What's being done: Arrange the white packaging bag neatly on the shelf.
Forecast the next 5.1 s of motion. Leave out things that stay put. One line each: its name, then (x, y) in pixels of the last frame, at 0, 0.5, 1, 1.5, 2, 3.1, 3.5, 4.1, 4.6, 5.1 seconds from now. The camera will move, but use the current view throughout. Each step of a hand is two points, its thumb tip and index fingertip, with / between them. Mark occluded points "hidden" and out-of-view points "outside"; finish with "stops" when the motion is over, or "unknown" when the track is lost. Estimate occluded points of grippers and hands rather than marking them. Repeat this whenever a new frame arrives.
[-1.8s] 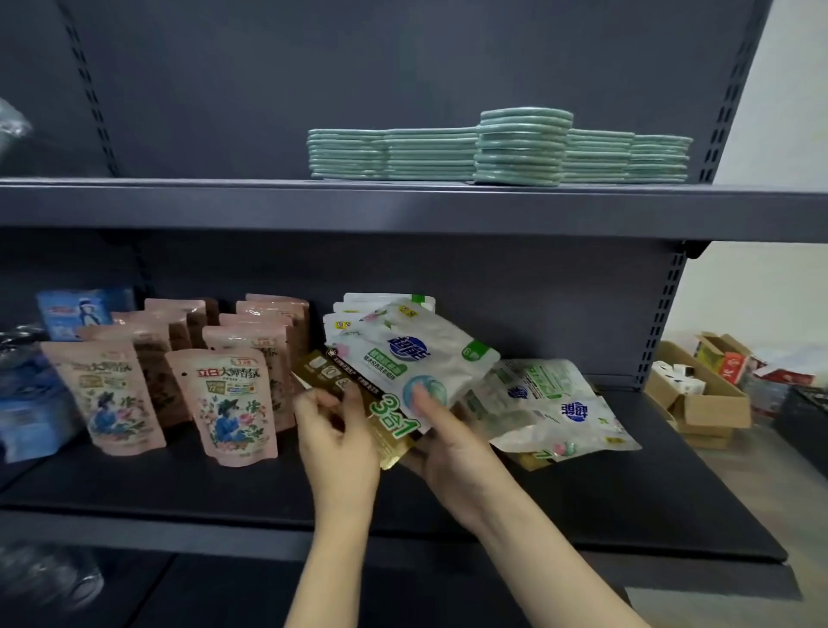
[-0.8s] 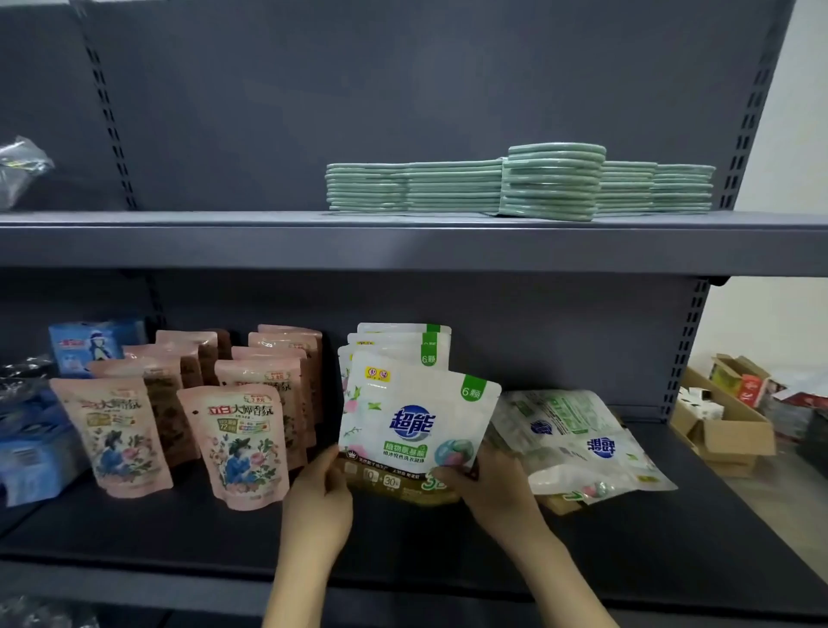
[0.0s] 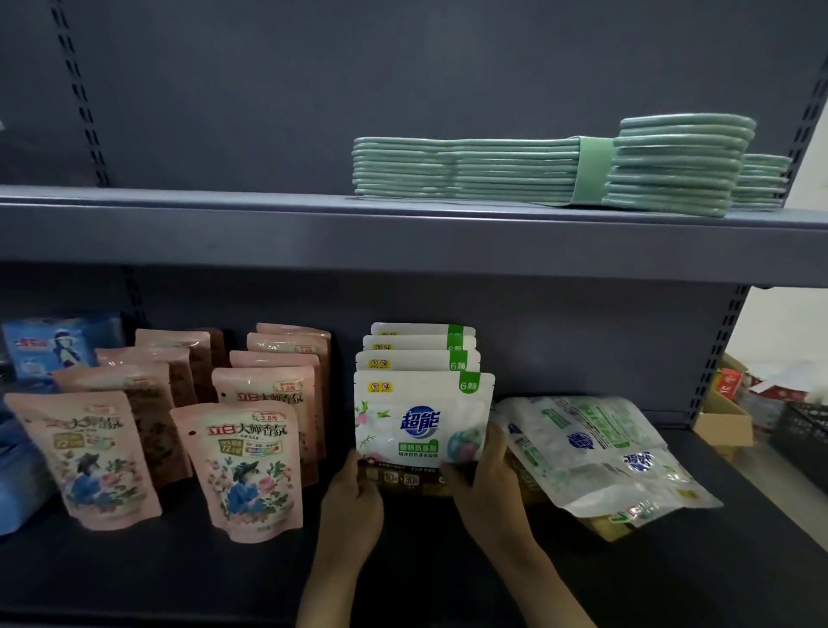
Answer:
white detergent pouch: (419, 431) (417, 427) (422, 431) (448, 396) stops
white detergent pouch: (582, 433) (582, 433) (582, 433) (571, 433) (570, 415) (470, 465) (410, 476) (415, 472) (409, 473) (395, 475)
left hand: (365, 479)/(376, 431) (370, 475)/(380, 433) (384, 418)/(366, 412) (487, 415)/(485, 414) (534, 416)/(531, 416) (479, 511)/(439, 485) (400, 515)/(368, 485) (416, 520)/(374, 455) (399, 500)/(372, 456) (475, 375)/(452, 350)
right hand: (445, 466)/(474, 423) (444, 472)/(487, 408) (500, 439)/(501, 440) (642, 443)/(607, 408) (619, 428)/(599, 400) (529, 481)/(509, 478) (449, 488)/(456, 484) (485, 495)/(474, 477) (483, 506)/(468, 473) (604, 462)/(584, 434)

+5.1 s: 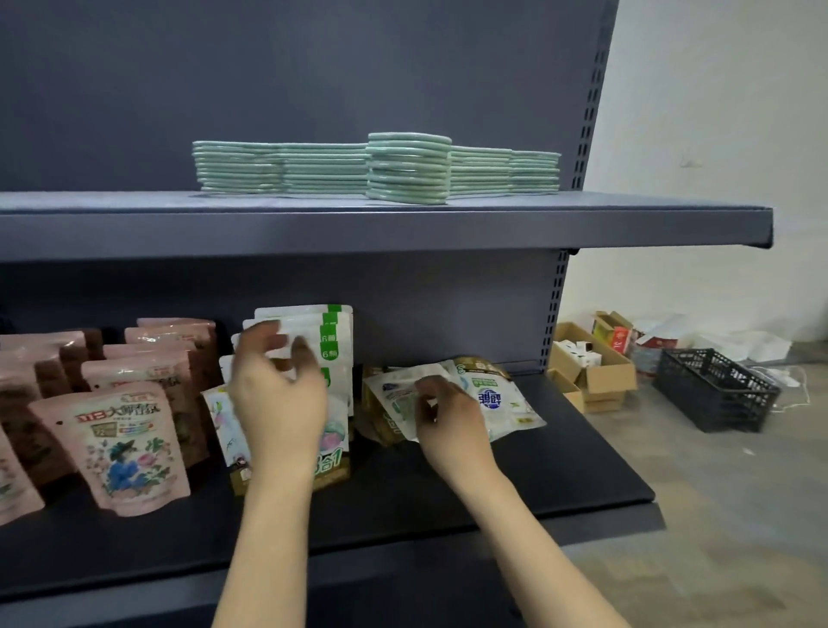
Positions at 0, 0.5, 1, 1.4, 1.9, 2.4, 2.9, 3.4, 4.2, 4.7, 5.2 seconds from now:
white detergent pouch: (404, 395) (424, 394) (481, 335) (509, 335) (508, 321) (455, 304) (447, 318) (475, 318) (460, 313) (468, 307) (481, 279)
left hand: (295, 336)/(279, 318) (420, 409)/(383, 387) (479, 362)/(473, 340) (547, 400)/(547, 379) (474, 345)/(469, 348) (411, 340)/(407, 332) (416, 377)/(408, 360) (419, 377)/(417, 371) (421, 394)/(399, 351) (421, 397)/(398, 352) (449, 398)/(443, 409)
right hand: (425, 397)/(416, 378) (485, 399)/(481, 386) (491, 337)/(469, 350) (519, 360)/(502, 355) (515, 340)/(500, 341) (452, 362)/(454, 347) (456, 364)/(471, 351) (470, 376)/(481, 364) (450, 371)/(470, 354) (454, 368)/(474, 352) (481, 366)/(482, 373)

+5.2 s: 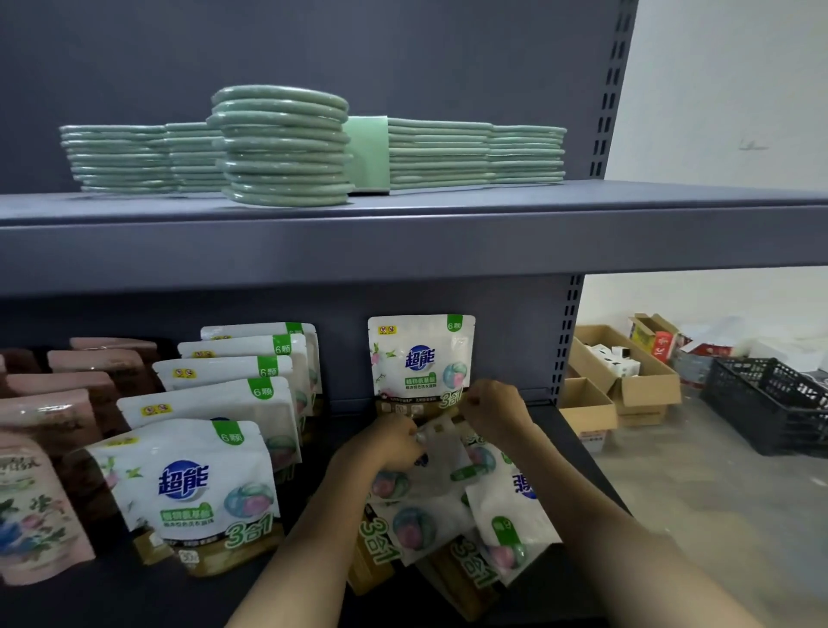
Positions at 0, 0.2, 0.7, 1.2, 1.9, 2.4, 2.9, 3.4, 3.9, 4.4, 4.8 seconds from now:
white detergent pouch: (427, 460) (424, 462) (428, 414) (437, 390) (423, 349) (419, 375) (419, 381) (422, 382) (422, 334) stops
white detergent pouch: (408, 524) (408, 524) (408, 524) (408, 524) (408, 524) (408, 524) (408, 524) (408, 524) (399, 516) (415, 499) (424, 421)
left hand: (423, 443)/(415, 457) (414, 442)/(420, 431) (395, 394)/(356, 361) (388, 393)/(391, 389) (379, 382)/(391, 370) (379, 406)/(391, 404) (376, 418)/(383, 397) (378, 421)/(388, 414) (389, 458)/(380, 470) (383, 401)/(388, 404) (362, 359)/(370, 362)
right hand: (468, 401)/(471, 408) (441, 448)/(469, 453) (473, 378)/(461, 368) (490, 348)/(489, 340) (447, 396)/(453, 381) (461, 399)/(469, 400) (475, 401)/(475, 406) (479, 409)/(480, 411) (472, 438)/(480, 418) (485, 462)/(495, 420) (502, 407)/(483, 399)

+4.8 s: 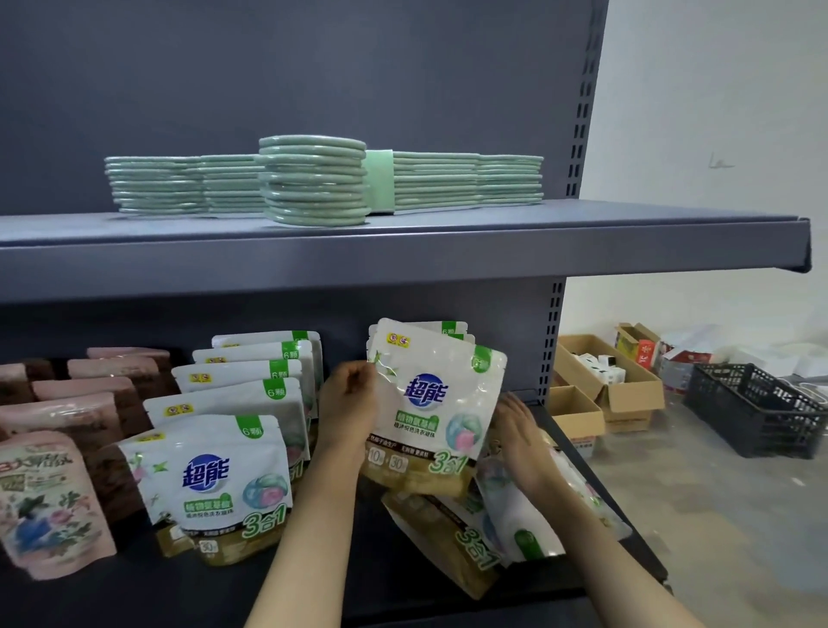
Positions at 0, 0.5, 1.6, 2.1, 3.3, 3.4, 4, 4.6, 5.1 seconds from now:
white detergent pouch: (427, 408) (421, 391) (414, 389) (415, 390) (442, 368) stops
white detergent pouch: (453, 533) (453, 533) (453, 533) (453, 533) (481, 533) (486, 536) (502, 565) (516, 441) (478, 425)
white detergent pouch: (530, 499) (530, 499) (530, 499) (530, 499) (553, 520) (556, 523) (568, 533) (549, 522) (549, 522)
left hand: (367, 360)/(374, 363) (363, 356)/(368, 359) (382, 427)/(385, 418) (393, 436)/(390, 414) (472, 506)/(449, 480) (472, 508)/(451, 480) (437, 514)/(420, 505) (400, 402)/(402, 400) (401, 408)/(384, 400)
right hand: (494, 401)/(476, 396) (442, 433)/(444, 405) (444, 404)/(467, 404) (457, 402)/(472, 409) (487, 478)/(507, 428) (491, 478)/(515, 433) (502, 472)/(541, 444) (510, 408)/(498, 404) (453, 443)/(455, 414)

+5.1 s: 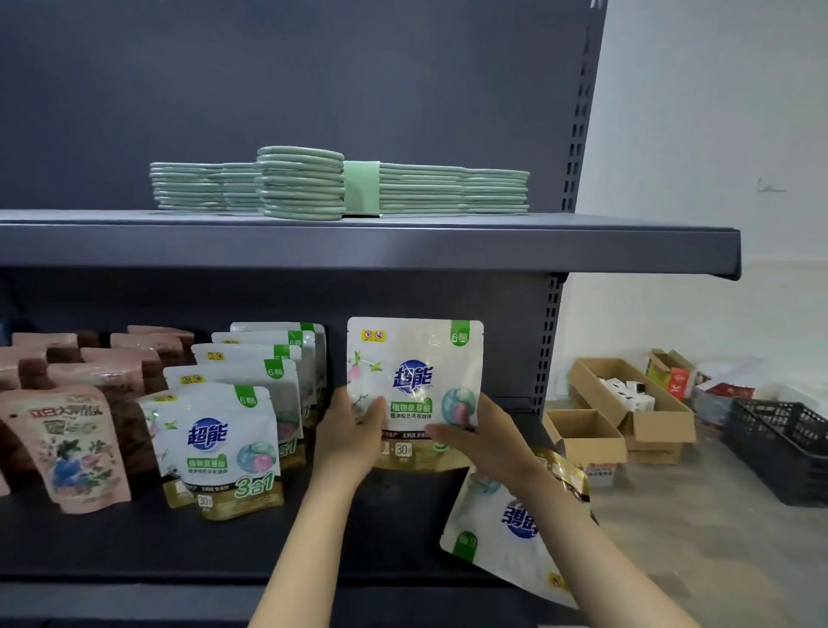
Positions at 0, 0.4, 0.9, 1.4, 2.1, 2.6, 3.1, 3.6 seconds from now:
white detergent pouch: (414, 392) (409, 419) (408, 404) (408, 404) (413, 407) stops
white detergent pouch: (515, 521) (515, 521) (515, 521) (515, 521) (533, 518) (527, 450) (525, 405) (439, 434)
left hand: (379, 392)/(368, 386) (361, 438)/(355, 414) (368, 432)/(369, 407) (366, 442)/(359, 404) (510, 519)/(479, 495) (544, 398)/(542, 363) (498, 366)/(452, 300) (420, 459)/(376, 420)
right hand: (424, 428)/(432, 405) (428, 436)/(463, 425) (441, 432)/(465, 418) (442, 440)/(465, 423) (513, 441)/(504, 451) (535, 433)/(541, 380) (536, 426)/(528, 407) (451, 450)/(469, 428)

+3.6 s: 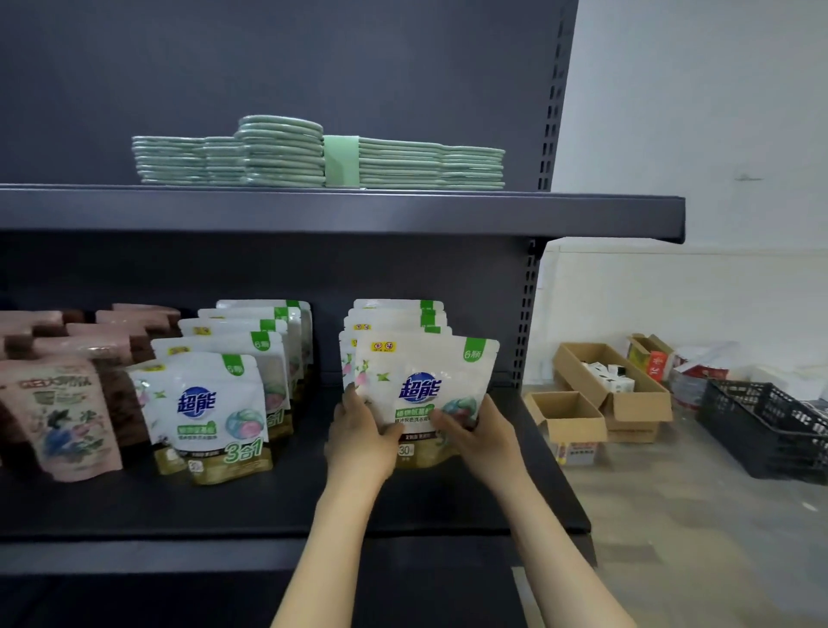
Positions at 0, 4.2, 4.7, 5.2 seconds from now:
white detergent pouch: (419, 398) (403, 420) stops

